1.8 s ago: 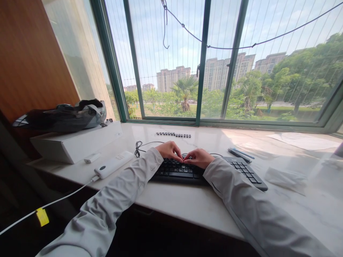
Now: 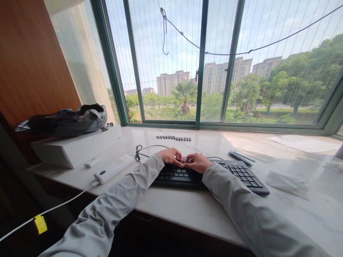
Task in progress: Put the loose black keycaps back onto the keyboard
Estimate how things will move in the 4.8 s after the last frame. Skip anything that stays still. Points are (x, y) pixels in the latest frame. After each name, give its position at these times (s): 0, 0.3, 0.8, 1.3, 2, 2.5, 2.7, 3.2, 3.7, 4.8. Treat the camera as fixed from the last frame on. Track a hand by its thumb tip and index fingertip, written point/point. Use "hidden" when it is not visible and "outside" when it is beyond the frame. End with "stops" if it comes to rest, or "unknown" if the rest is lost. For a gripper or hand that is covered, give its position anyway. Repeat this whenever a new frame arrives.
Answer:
left hand: (184, 168)/(181, 163) (184, 168)/(182, 163) (183, 171)/(181, 164) (182, 168)/(180, 163) (176, 153)/(177, 152) (175, 152)/(177, 152) (175, 152)/(177, 152) (175, 152)/(176, 152) (175, 152)/(176, 152) (157, 147)/(159, 146)
right hand: (184, 166)/(185, 165) (183, 166)/(185, 166) (184, 167)/(186, 167) (182, 166)/(185, 166) (182, 165)/(183, 165) (181, 164)/(182, 164) (178, 168)/(178, 167) (182, 164)/(182, 164) (181, 163)/(181, 162) (210, 153)/(212, 153)

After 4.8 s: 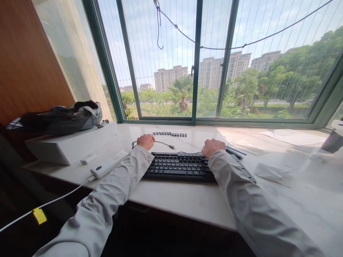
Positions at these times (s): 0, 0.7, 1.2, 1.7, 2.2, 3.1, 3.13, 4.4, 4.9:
black keycap: hidden hidden hidden hidden (181, 137) (181, 148) (181, 148) (182, 150) (182, 154)
left hand: (153, 143)/(155, 142) (158, 136)/(161, 135) (172, 136)/(171, 135) (173, 134)/(171, 136) (180, 139)/(179, 138) (178, 151)/(182, 149) (178, 152)/(182, 150) (181, 153)/(183, 150) (180, 157)/(181, 154)
right hand: (204, 148)/(206, 147) (195, 148)/(195, 149) (193, 150)/(193, 148) unknown

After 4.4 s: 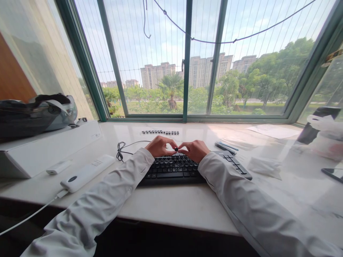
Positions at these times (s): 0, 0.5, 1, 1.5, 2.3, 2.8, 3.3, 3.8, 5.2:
black keycap: (176, 149) (176, 154) (177, 156) (176, 159) (175, 161) (175, 161) (175, 161) (175, 160) hidden
left hand: (176, 152)/(177, 149) (175, 158)/(175, 154) (175, 159)/(177, 154) (176, 160)/(176, 157) (175, 162)/(174, 159) (175, 163)/(175, 159) (175, 163)/(172, 156) (175, 166)/(173, 156) (162, 140)/(156, 143)
right hand: (179, 151)/(180, 148) (176, 157)/(178, 154) (176, 158)/(178, 155) (177, 161)/(177, 158) (176, 163)/(177, 160) (176, 163)/(177, 160) (176, 163)/(177, 160) (177, 163)/(177, 161) (175, 141)/(176, 140)

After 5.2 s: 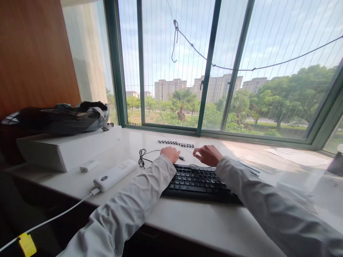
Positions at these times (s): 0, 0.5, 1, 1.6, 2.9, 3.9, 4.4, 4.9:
black keycap: hidden hidden hidden hidden (209, 164) (203, 170) (203, 172) (201, 174)
left hand: (181, 151)/(174, 153) (180, 152)/(175, 153) (180, 151)/(176, 152) (179, 152)/(176, 153) (208, 170)/(210, 164) (204, 172)/(203, 170) (202, 173)/(202, 171) (199, 174)/(201, 173)
right hand: (195, 153)/(195, 153) (183, 145)/(185, 144) (181, 145)/(182, 142) (184, 145)/(183, 142) (218, 168)/(213, 168) (205, 172)/(204, 171) (204, 172)/(203, 172) (204, 174)/(202, 174)

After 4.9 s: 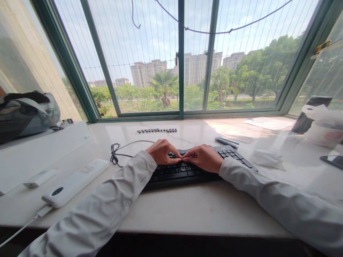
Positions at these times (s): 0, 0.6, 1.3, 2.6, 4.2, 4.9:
left hand: (180, 160)/(182, 158) (180, 161)/(181, 160) (180, 162)/(184, 161) (173, 147)/(169, 152) unknown
right hand: (185, 159)/(184, 159) (184, 158)/(184, 159) (184, 159)/(184, 159) (185, 162)/(189, 166) (168, 130)/(169, 130) (180, 138)/(179, 138)

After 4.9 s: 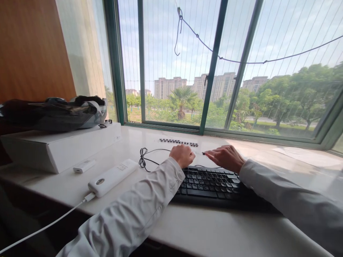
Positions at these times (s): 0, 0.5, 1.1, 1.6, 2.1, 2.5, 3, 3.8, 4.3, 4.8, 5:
black keycap: (204, 153) (218, 170) (216, 173) (215, 172) (215, 174) (216, 173) (214, 177) (215, 179) (216, 179) hidden hidden
left hand: (193, 154)/(188, 155) (211, 164)/(209, 162) (215, 173)/(215, 170) (215, 175)/(214, 171) (214, 175)/(214, 173) (214, 174)/(215, 171) (210, 177)/(216, 178) (211, 180)/(218, 182) (210, 180)/(216, 181) (215, 180)/(211, 183) (216, 179)/(212, 182)
right hand: (207, 155)/(205, 154) (224, 173)/(220, 171) (222, 173)/(219, 171) (220, 173)/(217, 171) (220, 175)/(215, 173) (220, 173)/(217, 172) (218, 179)/(214, 177) (218, 179)/(215, 177) (220, 181)/(220, 185) (220, 182)/(224, 187) (220, 181)/(225, 187)

